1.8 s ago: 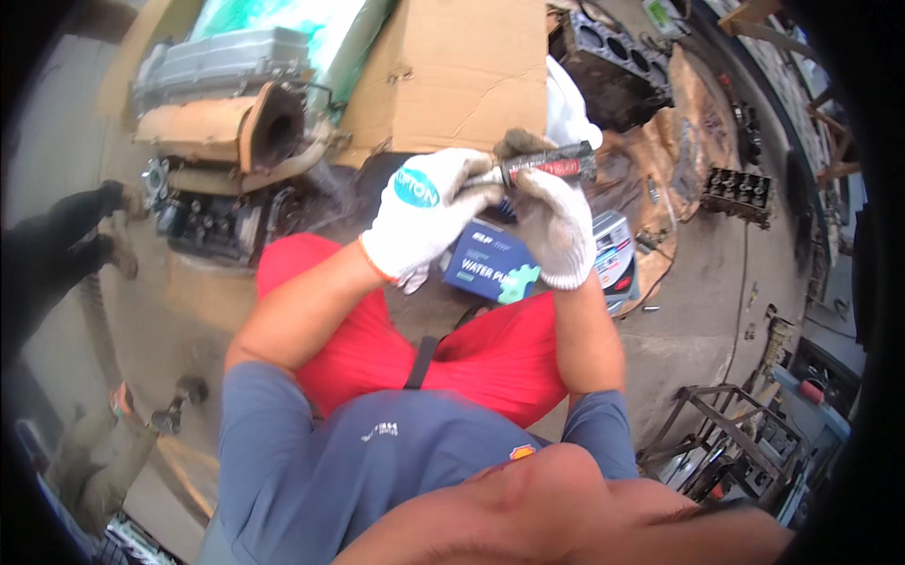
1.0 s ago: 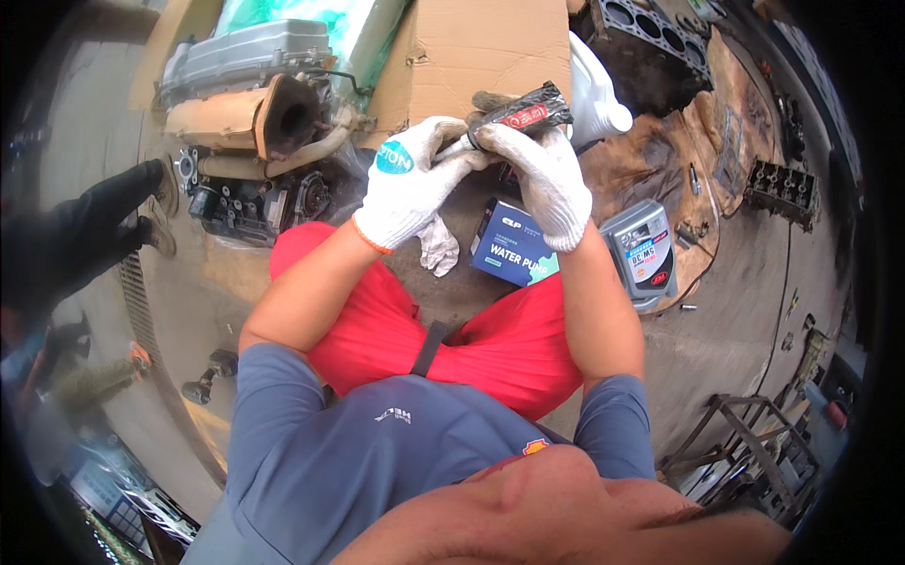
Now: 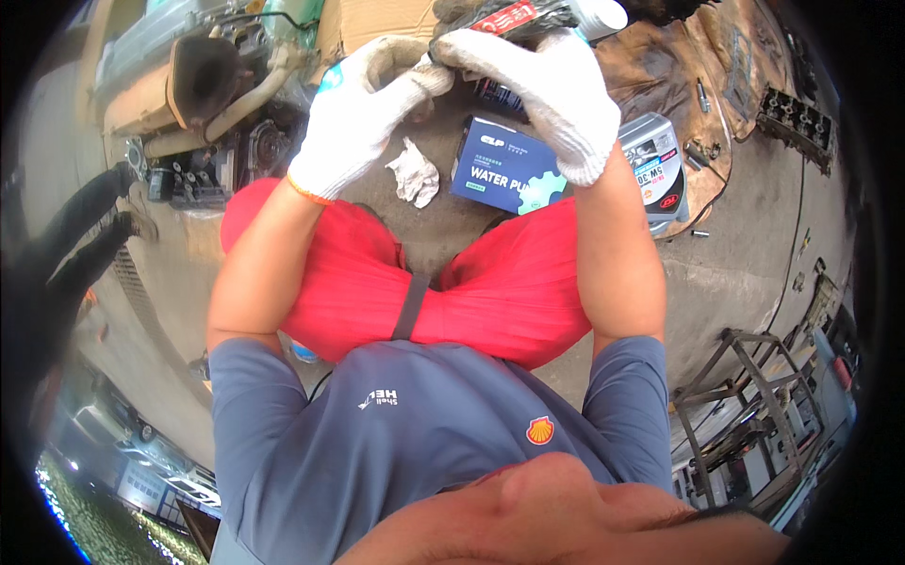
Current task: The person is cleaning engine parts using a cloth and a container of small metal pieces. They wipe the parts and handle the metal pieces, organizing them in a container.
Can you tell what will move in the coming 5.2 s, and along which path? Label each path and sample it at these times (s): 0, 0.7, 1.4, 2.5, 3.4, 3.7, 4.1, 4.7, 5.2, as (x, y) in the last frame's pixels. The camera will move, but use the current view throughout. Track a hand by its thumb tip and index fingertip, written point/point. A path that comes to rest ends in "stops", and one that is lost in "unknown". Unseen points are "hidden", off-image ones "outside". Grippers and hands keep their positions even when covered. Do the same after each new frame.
black and red sealant tube: (506, 21) outside outside outside (483, 94) (451, 93) (456, 80) (460, 58) (476, 49)
thick coolant hose with metal elbow and housing: (202, 136) (202, 136) (209, 130) (94, 275) (127, 176) (99, 200) (96, 195) (105, 175) (140, 130)
left hand: (439, 74)/(439, 65) (401, 193)/(398, 176) (224, 111)/(257, 115) (132, 249)/(129, 213) (341, 93)/(344, 52) (299, 96)/(315, 54) (294, 97)/(310, 53) (290, 89)/(297, 63) (283, 82)/(294, 55)
right hand: (461, 40)/(458, 9) outside outside outside (432, 122)/(443, 89) (405, 122)/(415, 88) (409, 110)/(418, 82) (413, 89)/(431, 82) (428, 79)/(445, 75)

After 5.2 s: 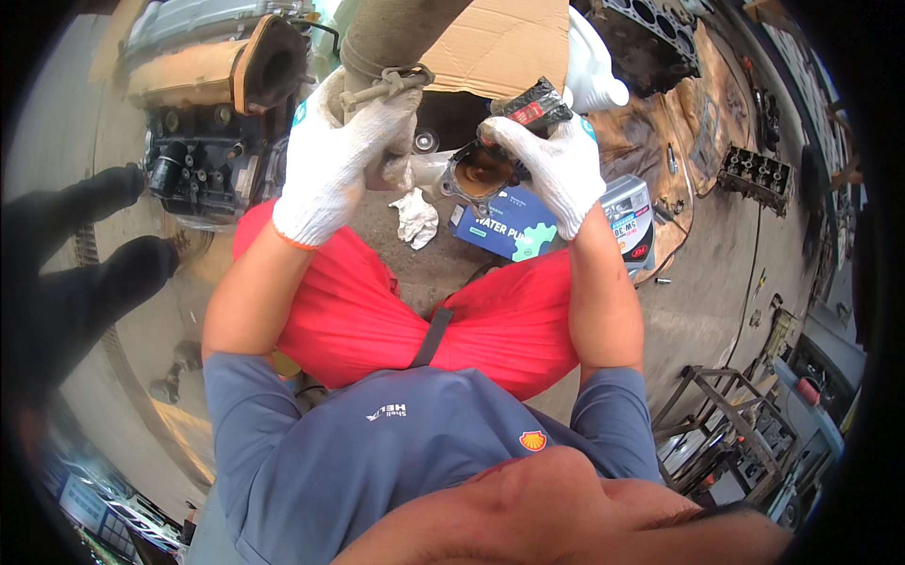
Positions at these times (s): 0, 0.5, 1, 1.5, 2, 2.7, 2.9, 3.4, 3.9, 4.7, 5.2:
black and red sealant tube: (532, 110) (539, 110) (552, 112) (565, 113) (567, 118) (550, 126) (543, 131) (521, 138) (513, 134) (587, 105) (520, 143)
thick coolant hose with metal elbow and housing: (379, 56) (370, 54) (362, 48) (358, 44) (358, 34) (368, 35) (372, 35) (390, 44) (425, 65) (422, 115) (389, 77)
left hand: (396, 92)/(400, 73) (388, 83)/(396, 70) (376, 71)/(392, 61) (371, 67)/(395, 56) (369, 56)/(386, 48) (378, 55)/(396, 46) (381, 56)/(396, 50) (406, 74)/(407, 62) (452, 107)/(442, 91) (430, 137)/(428, 135) (403, 92)/(413, 95)
right hand: (492, 126)/(498, 126) (501, 124)/(508, 125) (514, 126)/(519, 123) (529, 122)/(533, 115) (533, 127)/(536, 123) (512, 136)/(515, 137) (504, 143)/(509, 141) (478, 152)/(488, 146) (475, 143)/(482, 143) (561, 104)/(552, 103) (489, 157)/(487, 139)

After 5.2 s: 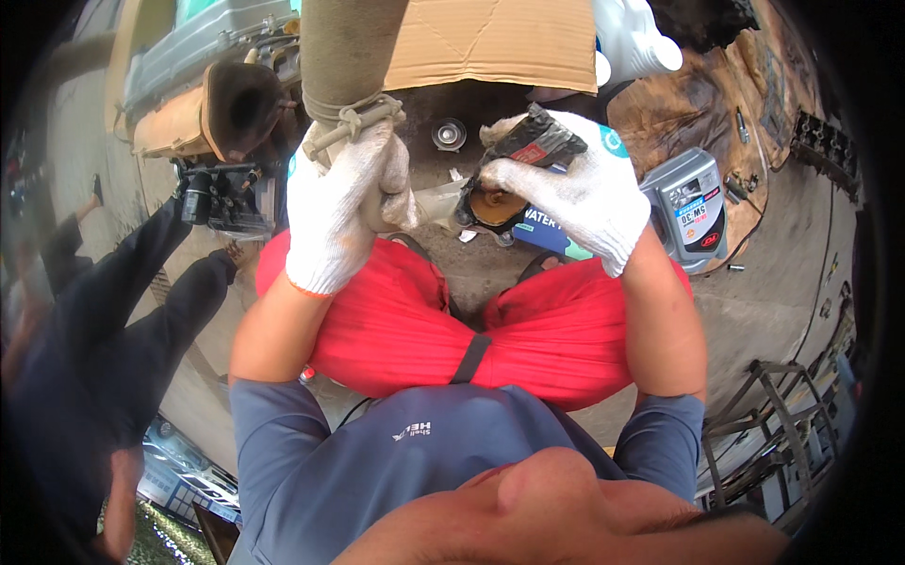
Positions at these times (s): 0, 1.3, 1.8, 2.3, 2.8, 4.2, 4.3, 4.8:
black and red sealant tube: (536, 145) (537, 124) (549, 115) (565, 117) (577, 120) (607, 297) (596, 300) hidden
thick coolant hose with metal elbow and housing: (344, 102) (330, 118) (324, 121) (312, 118) (298, 109) (234, 134) (198, 129) (169, 209)
left hand: (360, 120)/(385, 110) (343, 140)/(370, 119) (333, 144)/(369, 120) (313, 134)/(364, 109) (315, 133)/(360, 105) (242, 137)/(277, 128) (226, 147)/(260, 133) (185, 232)/(215, 177)
right hand: (493, 172)/(496, 143) (503, 151)/(517, 136) (516, 140)/(529, 134) (531, 137)/(541, 139) (545, 140)/(553, 138) (607, 290)/(598, 293) (596, 293)/(589, 296) (651, 261)/(655, 257)

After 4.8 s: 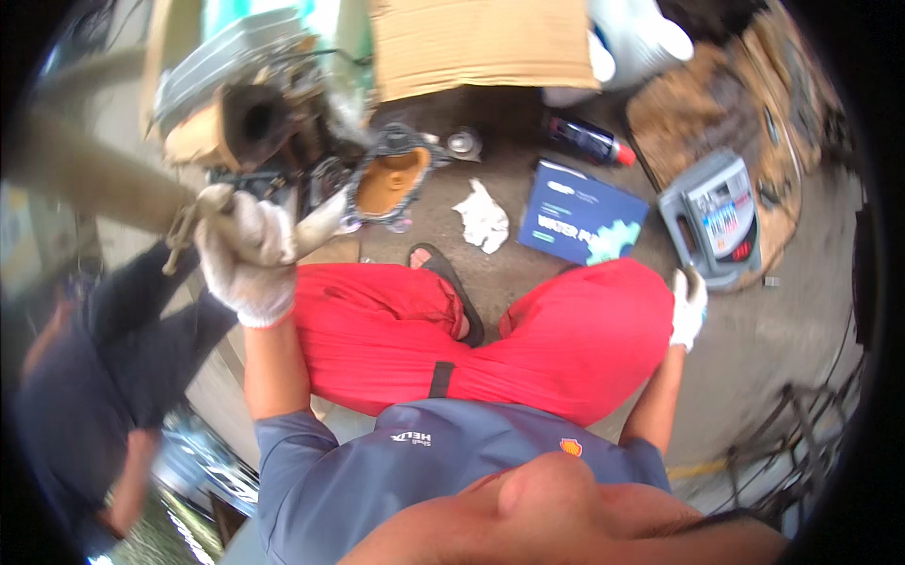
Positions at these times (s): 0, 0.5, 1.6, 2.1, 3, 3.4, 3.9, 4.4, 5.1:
thick coolant hose with metal elbow and housing: (181, 215) (152, 292) (281, 248) (276, 241) (267, 204) (269, 196) stops
left hand: (195, 234)/(221, 188) (162, 309)/(176, 251) (312, 227)/(329, 219) (300, 219)/(312, 209) (286, 183)/(303, 204) (289, 180)/(300, 210) (289, 181)/(301, 210) (282, 235)/(272, 236) (451, 426)/(445, 399)
right hand: (681, 273)/(686, 268) (427, 292)/(436, 230) (345, 214)/(345, 215) (327, 217)/(327, 211) (312, 175)/(312, 176) (316, 175)/(316, 176) (320, 184)/(326, 189) (367, 256)/(397, 251) (492, 418)/(501, 391)

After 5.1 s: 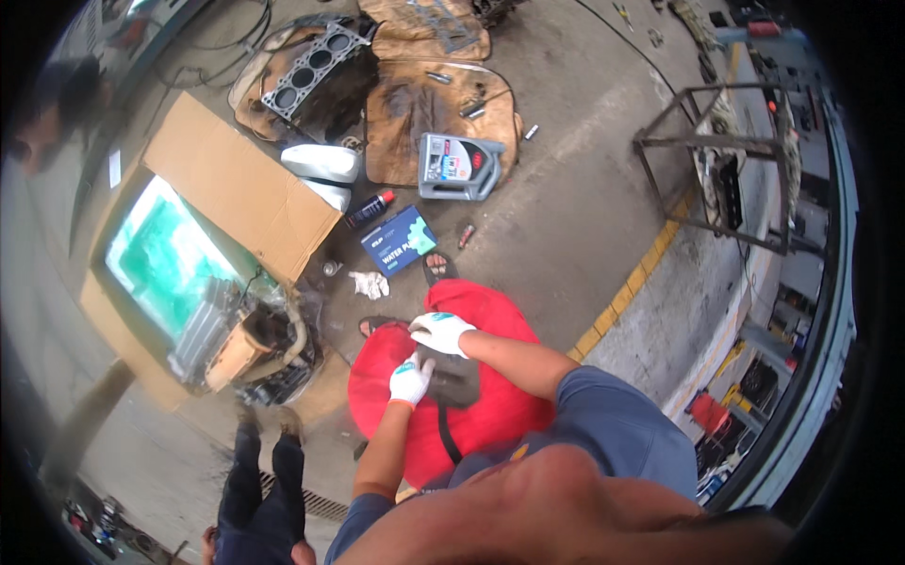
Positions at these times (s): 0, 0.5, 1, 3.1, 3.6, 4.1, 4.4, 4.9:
left hand: (431, 362)/(421, 357) (374, 382)/(359, 374) (613, 146)/(594, 142) outside outside outside outside outside
right hand: (420, 334)/(420, 326) (603, 292)/(589, 286) (855, 258)/(851, 245) unknown

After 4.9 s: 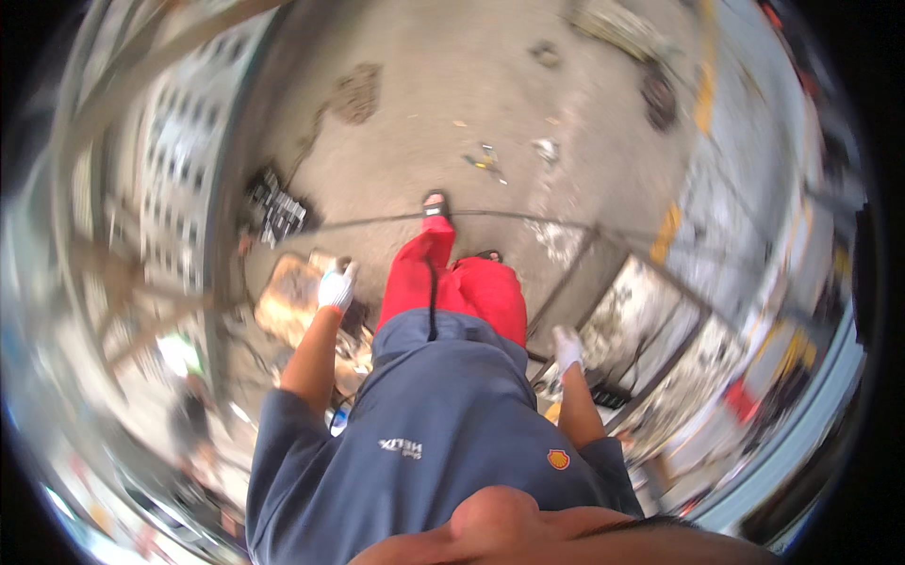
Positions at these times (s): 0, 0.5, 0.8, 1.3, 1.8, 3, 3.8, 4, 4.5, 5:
black curved chain guide: hidden hidden hidden hidden hidden (233, 365) (248, 340) (239, 354) stops
thin bent metal pipe: hidden hidden hidden hidden (218, 322) (218, 322) (218, 322) (218, 322) (212, 318) (251, 321)
left hand: (355, 264)/(348, 261) (368, 354)/(363, 353) (401, 362)/(399, 366) (382, 379)/(390, 373) (378, 360)/(387, 355) (249, 329)/(258, 323) (242, 322)/(252, 314) stops
right hand: (552, 327)/(553, 325) (520, 212)/(528, 202) (466, 151)/(471, 144) (282, 249)/(289, 242) (220, 282)/(224, 274) (252, 323)/(245, 312) (264, 296)/(266, 289) (249, 305)/(248, 295) (228, 325)/(229, 320) (252, 320)/(253, 312)

